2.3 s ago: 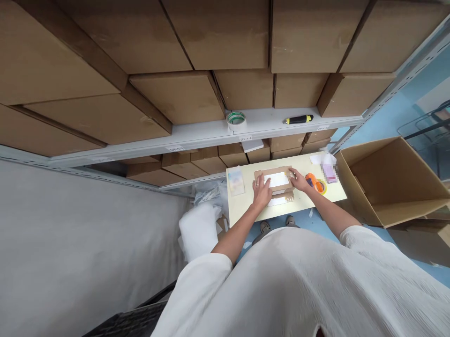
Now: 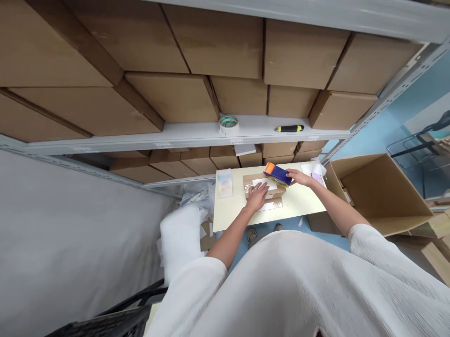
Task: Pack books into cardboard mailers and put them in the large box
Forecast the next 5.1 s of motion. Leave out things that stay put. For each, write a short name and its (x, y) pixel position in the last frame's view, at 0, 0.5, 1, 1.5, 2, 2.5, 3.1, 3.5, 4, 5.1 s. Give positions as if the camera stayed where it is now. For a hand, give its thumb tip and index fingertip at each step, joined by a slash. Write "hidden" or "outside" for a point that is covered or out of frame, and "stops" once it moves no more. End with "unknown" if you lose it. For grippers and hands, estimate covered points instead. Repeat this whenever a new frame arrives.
orange and blue tape dispenser: (278, 174) (277, 175) (275, 175) (276, 176) (276, 175) (270, 177) stops
left hand: (264, 194)/(271, 188) (263, 195)/(269, 188) (259, 193)/(265, 186) (262, 176)/(258, 174) (266, 178)/(259, 174) (257, 179)/(247, 174) unknown
right hand: (284, 174)/(282, 175) (280, 185)/(282, 176) stops

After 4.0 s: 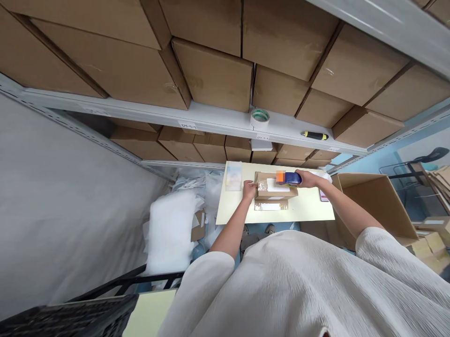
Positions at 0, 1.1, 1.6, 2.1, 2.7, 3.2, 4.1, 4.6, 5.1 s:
orange and blue tape dispenser: (288, 178) (291, 179) (310, 182) (323, 185) (310, 185) (311, 186) (313, 188) (314, 190) (319, 193)
left hand: (257, 184)/(252, 182) (267, 190)/(267, 174) (266, 190)/(267, 173) (265, 189)/(265, 173) (265, 189)/(266, 173) (265, 189)/(268, 173) (265, 189)/(267, 173) (266, 190)/(267, 175) (274, 180)/(265, 169)
right hand: (294, 187)/(295, 179) (296, 188)/(295, 180) (316, 189)/(310, 182) (326, 191)/(320, 184) (311, 192)/(306, 184) unknown

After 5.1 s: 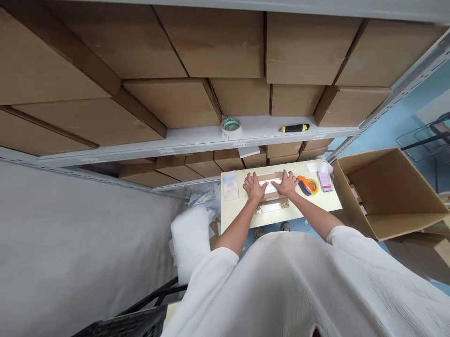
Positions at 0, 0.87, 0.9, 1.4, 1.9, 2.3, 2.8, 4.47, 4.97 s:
small cardboard mailer box: (271, 188) (268, 173) (268, 173) (269, 182) (269, 187) (268, 182) (267, 181) (267, 185) (269, 186)
left hand: (266, 182)/(255, 172) (252, 177)/(252, 176) (253, 179)/(253, 178) (255, 196)/(249, 187) unknown
right hand: (273, 179)/(284, 170) (286, 171)/(288, 169) (286, 173)/(288, 171) (286, 189)/(289, 184) (287, 176)/(287, 173) (289, 179)/(287, 175) (281, 184)/(272, 180) (281, 197)/(275, 170) (285, 197)/(276, 170)

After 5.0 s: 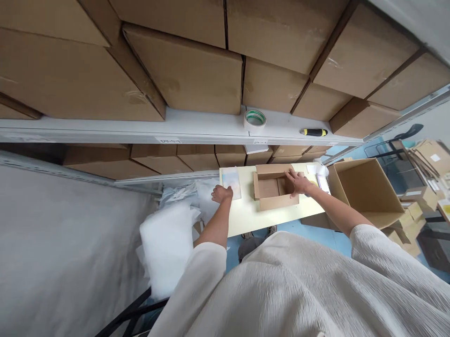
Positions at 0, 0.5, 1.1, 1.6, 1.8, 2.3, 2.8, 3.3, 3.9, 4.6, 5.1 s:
pastel-covered book: (231, 183) (232, 184) (232, 185) (245, 155) (275, 172) (276, 188) (276, 188) (276, 188) hidden hidden hidden
left hand: (228, 187)/(224, 186) (229, 189)/(227, 188) (233, 188)/(230, 188) (241, 171)/(236, 168) (266, 177)/(265, 175) (269, 178)/(271, 178) (249, 191)/(252, 184) (262, 206)/(261, 192) (260, 190)/(255, 185) (266, 195)/(272, 188) (269, 198)/(269, 185)
right hand: (292, 198)/(284, 171) (290, 199)/(284, 172) (288, 198)/(283, 172) (288, 198)/(284, 171) (289, 198)/(289, 171) (292, 197)/(294, 172) (304, 176)/(299, 173) (293, 179)/(293, 170) (296, 170)/(292, 171) (291, 181)/(291, 174) (292, 181)/(292, 175)

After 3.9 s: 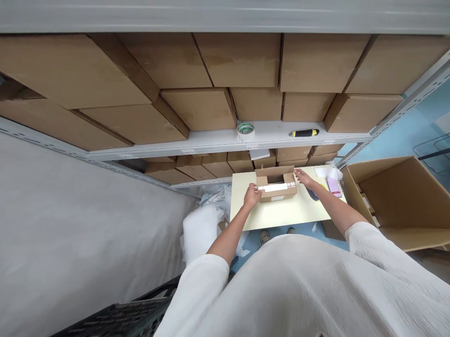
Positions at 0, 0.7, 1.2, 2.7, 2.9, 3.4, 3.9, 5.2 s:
orange and blue tape dispenser: (314, 192) (314, 192) (314, 192) (314, 188) (314, 187) (302, 172) (281, 179) (280, 179)
left hand: (261, 191)/(256, 186) (263, 195)/(269, 188) (267, 198)/(268, 185) (268, 196)/(266, 184) (268, 195)/(266, 183) (270, 195)/(267, 183) (271, 196)/(268, 183) (266, 179)/(261, 176)
right hand: (293, 171)/(292, 172) (292, 182)/(293, 176) (292, 182)/(293, 176) (311, 196)/(311, 192) (313, 192)/(313, 190) (309, 174)/(305, 173) (286, 185)/(287, 178) (292, 186)/(287, 179)

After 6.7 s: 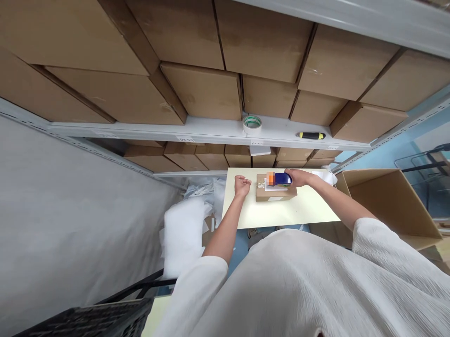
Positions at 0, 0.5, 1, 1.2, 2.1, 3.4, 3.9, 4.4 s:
orange and blue tape dispenser: (280, 179) (275, 179) (275, 179) (275, 180) (280, 181) (313, 184) (303, 184) (306, 185)
left hand: (250, 182)/(243, 178) (249, 185)/(242, 181) (257, 187)/(250, 183) (254, 188)/(252, 184) (263, 193)/(263, 176) stops
right hand: (289, 187)/(286, 179) (285, 186)/(282, 178) (285, 186)/(282, 178) (285, 186)/(282, 179) (293, 190)/(286, 180) (323, 190)/(319, 183) (312, 189)/(307, 181) (310, 197)/(311, 187)

